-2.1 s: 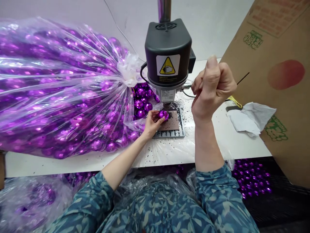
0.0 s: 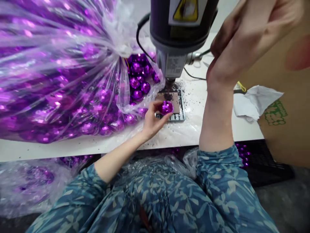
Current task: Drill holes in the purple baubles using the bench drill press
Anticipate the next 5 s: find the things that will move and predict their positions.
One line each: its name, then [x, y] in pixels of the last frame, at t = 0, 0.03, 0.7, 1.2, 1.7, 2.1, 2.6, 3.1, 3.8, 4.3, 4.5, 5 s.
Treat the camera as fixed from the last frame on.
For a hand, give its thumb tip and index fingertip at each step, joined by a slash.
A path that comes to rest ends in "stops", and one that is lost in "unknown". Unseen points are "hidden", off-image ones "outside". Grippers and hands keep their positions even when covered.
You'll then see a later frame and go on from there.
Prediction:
purple faceted bauble: [167, 107] [167, 114] hidden hidden hidden hidden hidden hidden hidden hidden hidden hidden
purple faceted bauble: hidden hidden hidden hidden hidden hidden hidden hidden hidden [154, 91] [157, 98] [161, 98]
drill press feed lever: [209, 51] [209, 51] [207, 52] [206, 53] [206, 54] [208, 51] [205, 49] [209, 48] [216, 47] [217, 45] [215, 47] [215, 47]
clear plastic liner bag: [165, 160] [165, 160] [165, 160] [154, 180] [140, 222] [139, 190] [147, 174] [152, 196] [157, 175] stops
left hand: [171, 118]/[162, 108] [171, 125]/[163, 114] [164, 165]/[159, 162] [169, 199]/[163, 195] outside [166, 211]/[169, 209] outside [185, 179]/[190, 178] [147, 91]/[152, 88] [155, 94]/[152, 82] [159, 101]/[154, 89] [161, 96]/[157, 93]

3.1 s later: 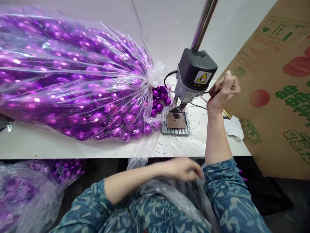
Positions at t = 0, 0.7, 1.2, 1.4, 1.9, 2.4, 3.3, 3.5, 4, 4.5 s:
purple faceted bauble: hidden hidden [170, 110] [171, 115] [172, 116] [170, 115] [175, 116] [176, 118] stops
clear plastic liner bag: [172, 188] [175, 171] stops
left hand: [195, 179]/[198, 180] [160, 110]/[163, 108] [172, 112]/[168, 104] [174, 117]/[169, 109] [173, 114]/[168, 112] [171, 113]/[167, 110] [176, 119]/[174, 112] [178, 122]/[175, 114] stops
right hand: [233, 70]/[222, 90] [232, 74]/[218, 92] [235, 74]/[219, 93] [234, 75]/[219, 92] [233, 77]/[220, 94] [233, 76]/[219, 93] [232, 75]/[221, 93] [232, 74]/[221, 93] [229, 76]/[221, 95] [227, 93]/[215, 109]

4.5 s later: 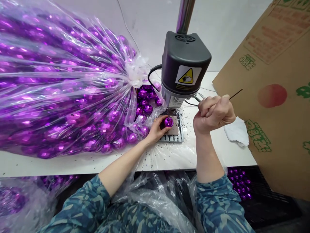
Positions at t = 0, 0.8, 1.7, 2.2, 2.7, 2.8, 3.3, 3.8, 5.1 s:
purple faceted bauble: hidden hidden hidden hidden [156, 122] [158, 125] [162, 123] [167, 123] [168, 121]
drill press feed lever: [199, 100] [200, 99] [201, 97] [202, 96] [203, 95] [203, 95] [204, 98] [206, 98] [197, 102]
left hand: [171, 128]/[168, 116] [171, 127]/[167, 116] [157, 189]/[164, 176] [149, 112]/[149, 106] [157, 124]/[157, 115] [158, 125]/[157, 119] [164, 127]/[161, 117] [168, 127]/[167, 116] [170, 127]/[167, 117]
right hand: [226, 96]/[210, 116] [228, 84]/[211, 110] [235, 69]/[216, 93] [238, 69]/[214, 96] [237, 69]/[216, 98] [236, 69]/[216, 97] [237, 71]/[212, 98] [238, 73]/[213, 99] [213, 107]/[207, 121]

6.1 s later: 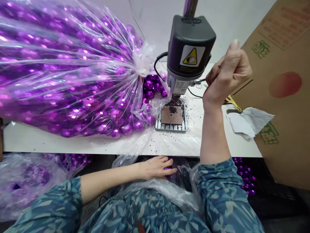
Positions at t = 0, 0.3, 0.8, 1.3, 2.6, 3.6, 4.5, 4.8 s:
purple faceted bauble: hidden hidden [156, 95] [167, 108] [173, 112] [169, 113] hidden hidden
left hand: [169, 172]/[175, 168] [151, 106]/[156, 102] [156, 96]/[158, 90] [168, 108]/[163, 104] [175, 118]/[171, 108] [173, 120]/[168, 111] [153, 109]/[154, 106] [161, 101]/[162, 94]
right hand: [245, 39]/[220, 73] [242, 38]/[221, 73] [242, 40]/[221, 74] [247, 44]/[222, 74] [228, 78]/[214, 99] [245, 33]/[223, 72] [241, 33]/[224, 71] [244, 32]/[224, 72]

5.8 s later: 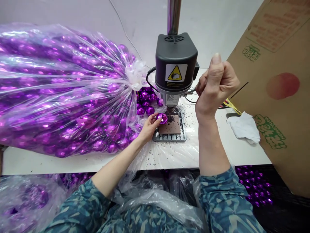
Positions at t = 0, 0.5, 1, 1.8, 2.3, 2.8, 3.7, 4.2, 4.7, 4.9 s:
purple faceted bauble: [162, 119] [166, 119] [167, 119] [169, 121] [169, 121] [168, 121] hidden hidden hidden hidden
purple faceted bauble: hidden hidden hidden hidden hidden hidden hidden [160, 122] [165, 121] [167, 120]
drill press feed lever: [195, 90] [196, 90] [195, 89] [193, 96] [193, 99] [194, 93] [194, 90] stops
left hand: [162, 118]/[159, 113] [167, 121]/[163, 114] [170, 123]/[165, 115] [172, 127]/[167, 117] [172, 127]/[168, 117] [172, 127]/[166, 118] [154, 111]/[156, 108] [158, 119]/[159, 116] [168, 123]/[164, 116] [171, 124]/[167, 116]
right hand: [221, 53]/[210, 85] [222, 54]/[211, 85] [224, 46]/[210, 77] [213, 89]/[205, 110] [204, 104]/[205, 117] [215, 66]/[207, 94] [220, 45]/[211, 79] [223, 54]/[212, 80] [226, 55]/[210, 79] [223, 56]/[210, 80]

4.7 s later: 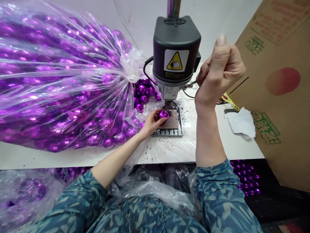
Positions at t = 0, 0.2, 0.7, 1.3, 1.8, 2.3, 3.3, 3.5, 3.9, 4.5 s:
purple faceted bauble: [164, 115] [166, 115] [166, 115] [167, 115] [167, 115] [171, 178] hidden hidden hidden hidden
purple faceted bauble: hidden hidden hidden hidden hidden hidden [153, 113] [154, 118] [158, 121] [159, 115]
drill press feed lever: [196, 82] [196, 82] [191, 86] [193, 90] [191, 92] [196, 80] [196, 79] [196, 80] [196, 80] [198, 82]
left hand: [166, 118]/[163, 110] [169, 119]/[165, 110] [170, 120]/[165, 110] [171, 120]/[165, 110] [170, 119]/[166, 110] [171, 184]/[174, 172] [146, 105]/[155, 105] [147, 106]/[158, 114] [161, 120]/[158, 114] [161, 112]/[160, 108]
right hand: [235, 37]/[213, 70] [232, 38]/[213, 70] [230, 55]/[212, 88] [213, 89]/[208, 107] [206, 94]/[204, 111] [223, 30]/[216, 60] [225, 27]/[216, 62] [223, 28]/[216, 63] [222, 29]/[215, 63] [231, 24]/[215, 69]

